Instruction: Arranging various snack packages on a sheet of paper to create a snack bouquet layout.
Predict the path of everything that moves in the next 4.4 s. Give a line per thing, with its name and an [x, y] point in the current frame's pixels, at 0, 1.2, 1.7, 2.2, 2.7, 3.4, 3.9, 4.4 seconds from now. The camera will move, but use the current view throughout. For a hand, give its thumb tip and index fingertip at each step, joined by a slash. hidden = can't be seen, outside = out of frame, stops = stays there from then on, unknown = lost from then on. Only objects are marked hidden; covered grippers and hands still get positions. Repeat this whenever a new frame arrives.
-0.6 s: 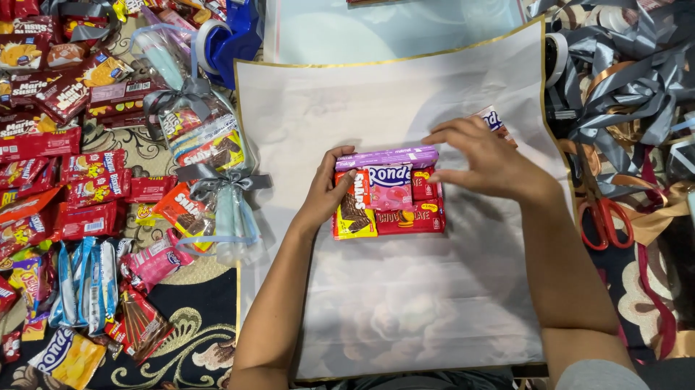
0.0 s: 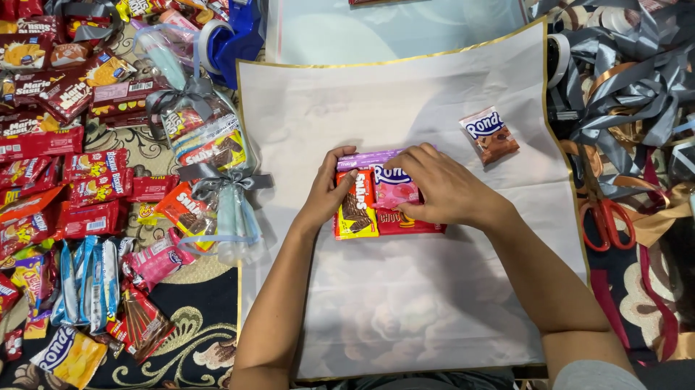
brown Rondo snack packet: [489, 136] [489, 136] [486, 140] [483, 142] [479, 151] stops
right hand: [401, 209]/[387, 166] [395, 212]/[386, 178] [459, 144]/[452, 126] [485, 170]/[474, 127] [393, 219]/[383, 172] [391, 216]/[382, 175] [414, 172]/[410, 142] [375, 193]/[380, 152]

